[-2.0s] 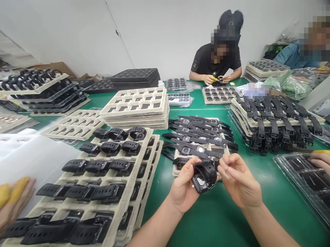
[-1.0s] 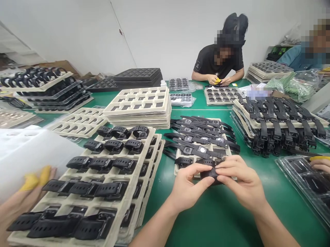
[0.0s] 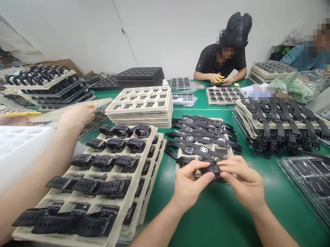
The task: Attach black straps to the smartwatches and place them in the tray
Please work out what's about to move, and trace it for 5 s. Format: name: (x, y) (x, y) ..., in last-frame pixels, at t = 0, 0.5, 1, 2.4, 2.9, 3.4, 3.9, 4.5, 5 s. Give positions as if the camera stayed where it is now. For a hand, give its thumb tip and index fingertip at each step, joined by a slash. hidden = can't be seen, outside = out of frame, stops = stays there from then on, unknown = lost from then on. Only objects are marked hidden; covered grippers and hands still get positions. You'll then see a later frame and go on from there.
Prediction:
black smartwatch with strap: (212, 172) (215, 176) (222, 185) (225, 186) (223, 177) (215, 185) (226, 202) (217, 187) (210, 185)
left hand: (213, 175)/(211, 166) (217, 178)/(216, 170) (215, 179)/(221, 176) (214, 186)/(222, 185) (226, 193)/(217, 173) (225, 185)/(224, 185) (228, 188)/(228, 197) (227, 189)/(225, 194) (209, 169)/(211, 166)
right hand: (220, 172)/(220, 172) (219, 173)/(217, 172) (221, 176)/(220, 169) (218, 178)/(219, 174) (218, 177)/(221, 167) (278, 167)/(253, 165) (275, 196)/(244, 191) (228, 183)/(224, 183) (232, 167)/(232, 174)

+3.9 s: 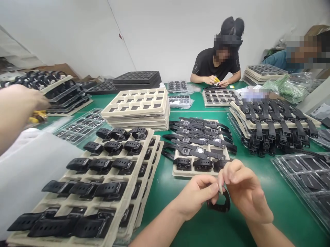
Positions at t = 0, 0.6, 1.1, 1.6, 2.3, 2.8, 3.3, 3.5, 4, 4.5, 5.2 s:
black smartwatch with strap: (219, 199) (211, 186) (205, 184) (192, 188) (200, 186) (202, 187) (202, 189) (203, 191) (203, 191) (204, 192) (195, 181)
left hand: (221, 185)/(222, 195) (221, 187)/(219, 193) (203, 169)/(206, 165) (190, 170)/(195, 167) (191, 165)/(201, 164) (193, 165)/(203, 168) (196, 168)/(203, 169) (197, 169)/(205, 169) (197, 169)/(205, 170) (196, 169)/(203, 170) (185, 164)/(192, 166)
right hand: (262, 191)/(235, 187) (221, 181)/(218, 182) (225, 166)/(226, 172) (215, 177)/(216, 176) (207, 185)/(206, 178) (206, 187)/(208, 182) (206, 188)/(208, 185) (207, 189)/(208, 187) (208, 191)/(209, 188) (208, 192)/(209, 189) (202, 191)/(200, 184)

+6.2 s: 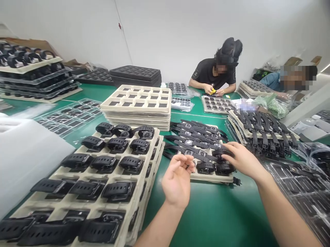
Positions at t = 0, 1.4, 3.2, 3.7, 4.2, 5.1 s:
black smartwatch with strap: (203, 154) (203, 157) (219, 169) (220, 172) (211, 176) (218, 174)
left hand: (181, 161)/(184, 161) (184, 163)/(184, 168) unknown
right hand: (223, 153)/(221, 147) (213, 145)/(209, 145) (226, 157)/(221, 172) (221, 160)/(214, 168) (241, 173)/(212, 173) (220, 168)/(213, 160)

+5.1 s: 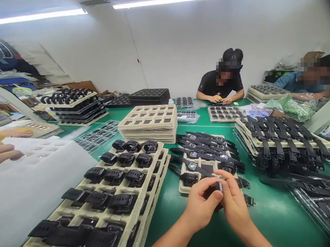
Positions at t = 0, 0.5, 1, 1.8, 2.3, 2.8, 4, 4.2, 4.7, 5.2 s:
black smartwatch with strap: (218, 190) (219, 207) (227, 209) (228, 210) (213, 184) (222, 179) (219, 187) stops
left hand: (223, 192)/(227, 183) (225, 187)/(226, 204) (227, 194)/(237, 214) (229, 199)/(239, 220) (217, 187)/(219, 180) (216, 191)/(225, 180) (211, 185)/(210, 170) (218, 182)/(216, 179) (220, 189)/(222, 178) (218, 188)/(218, 179)
right hand: (222, 183)/(216, 174) (222, 172)/(222, 182) (234, 164)/(231, 171) (234, 164)/(231, 172) (219, 180)/(215, 177) (226, 173)/(223, 184) (219, 179)/(216, 180) (225, 176)/(223, 178) (222, 181)/(220, 181) (225, 182)/(221, 183)

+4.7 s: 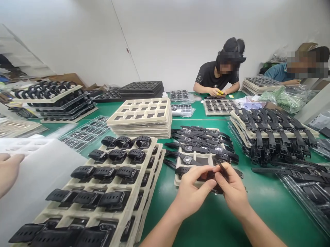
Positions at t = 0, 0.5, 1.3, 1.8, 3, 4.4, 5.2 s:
black smartwatch with strap: (216, 180) (216, 179) (220, 183) (221, 184) (217, 179) (222, 173) (209, 176)
left hand: (214, 181)/(216, 171) (213, 180)/(212, 172) (220, 191)/(220, 178) (218, 187)/(218, 177) (216, 178)/(213, 169) unknown
right hand: (216, 174)/(214, 174) (219, 174)/(215, 175) (231, 172)/(225, 162) (232, 176)/(222, 179) (225, 175)/(217, 171) (224, 168)/(216, 167) (212, 174)/(206, 163)

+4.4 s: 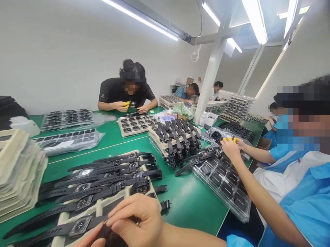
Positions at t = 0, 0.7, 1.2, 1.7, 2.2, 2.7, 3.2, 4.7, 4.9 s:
black smartwatch with strap: (109, 237) (109, 244) (121, 235) (122, 234) (146, 191) (113, 213) hidden (101, 218) (101, 218)
black smartwatch with strap: (80, 226) (80, 226) (80, 226) (80, 226) (80, 226) (80, 226) (72, 223) (122, 243) outside
right hand: (110, 228)/(102, 233) (105, 242)/(98, 230) outside/(107, 231) (100, 242)/(110, 226) (128, 198)/(133, 192) (89, 223)/(94, 219) (76, 233)/(82, 227) (145, 198)/(143, 222) (125, 219)/(135, 235)

